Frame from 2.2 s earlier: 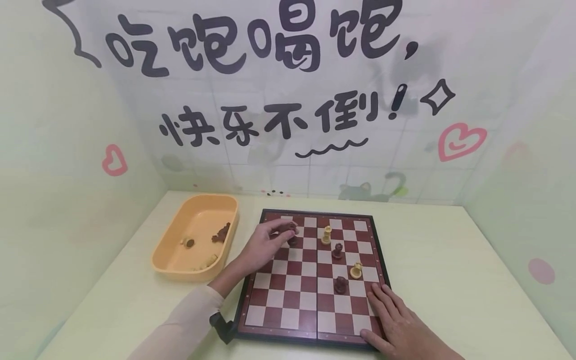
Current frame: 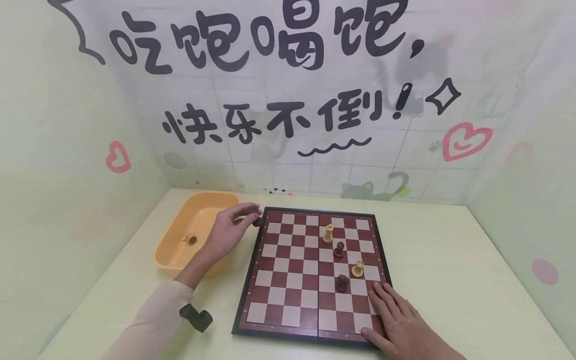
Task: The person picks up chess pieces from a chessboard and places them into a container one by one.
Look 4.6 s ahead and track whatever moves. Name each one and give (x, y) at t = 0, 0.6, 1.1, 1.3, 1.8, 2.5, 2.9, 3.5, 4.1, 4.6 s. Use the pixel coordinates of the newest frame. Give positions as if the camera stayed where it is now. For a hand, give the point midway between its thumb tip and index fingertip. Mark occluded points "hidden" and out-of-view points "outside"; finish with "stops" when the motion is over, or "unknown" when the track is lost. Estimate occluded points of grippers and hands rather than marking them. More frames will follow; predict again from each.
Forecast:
dark brown chess piece: (257, 219) (246, 218) (234, 218) (227, 219) (223, 224) stops
left hand: (249, 211) (240, 211) (227, 211) (221, 210) (215, 211) (218, 209) (226, 212) (238, 218) (253, 227) (265, 230)

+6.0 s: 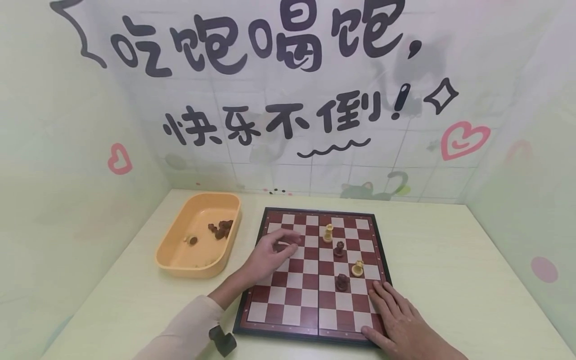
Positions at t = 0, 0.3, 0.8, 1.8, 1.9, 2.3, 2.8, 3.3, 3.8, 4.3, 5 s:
dark brown chess piece: (342, 283) (342, 283) (342, 283) (342, 283) (342, 283) (342, 282) (343, 282) (342, 281) (340, 272) (340, 273) (335, 269)
left hand: (292, 241) (298, 244) (311, 252) (333, 273) (335, 274) (338, 281) (339, 280) (338, 280) (336, 270) (335, 271) (332, 267)

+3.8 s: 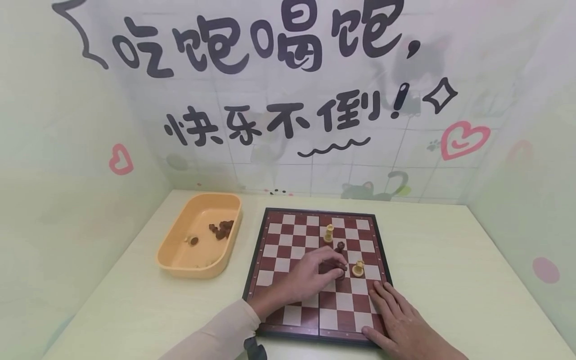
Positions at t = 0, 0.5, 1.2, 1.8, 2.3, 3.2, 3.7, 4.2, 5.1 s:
dark brown chess piece: (341, 271) (341, 272) (337, 268) (326, 262) (316, 257) (293, 247) (281, 243) (271, 241) (254, 237)
left hand: (337, 268) (337, 269) (333, 265) (323, 257) (312, 252) (289, 241) (277, 238) (267, 234) (249, 229)

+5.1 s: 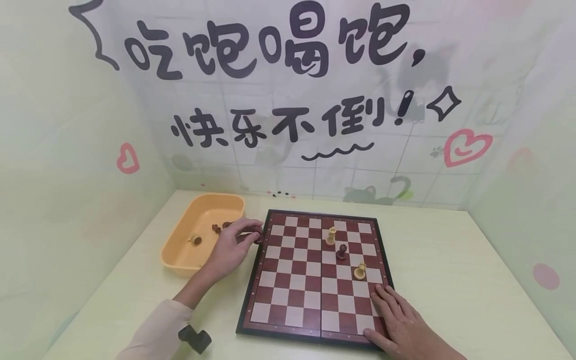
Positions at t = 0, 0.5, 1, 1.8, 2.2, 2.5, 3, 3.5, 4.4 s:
dark brown chess piece: (258, 238) (244, 240) (233, 242) (220, 250) stops
left hand: (253, 230) (239, 233) (228, 236) (211, 227) (228, 232) (238, 233) (264, 236) (277, 238) (296, 240)

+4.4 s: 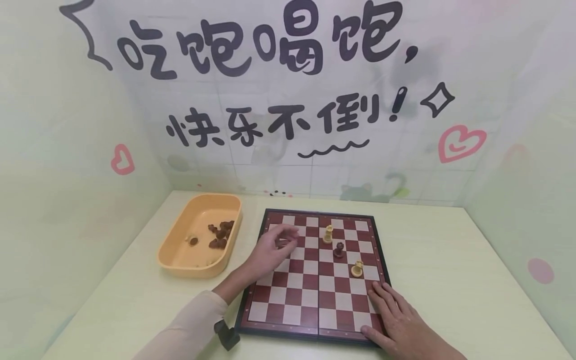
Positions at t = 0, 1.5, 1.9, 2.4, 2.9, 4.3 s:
left hand: (291, 235) (312, 231) (311, 229) (317, 227) (325, 229) (324, 225)

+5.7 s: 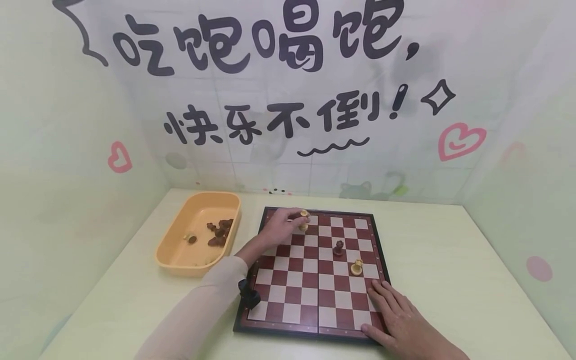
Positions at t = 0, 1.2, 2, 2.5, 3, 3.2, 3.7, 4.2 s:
cream chess rook: (304, 221) (276, 212) (264, 206) (253, 208) (243, 208) (240, 207) (229, 207) (217, 209)
left hand: (301, 216) (272, 208) (261, 203) (250, 204) (241, 205) (237, 204) (226, 205) (214, 204)

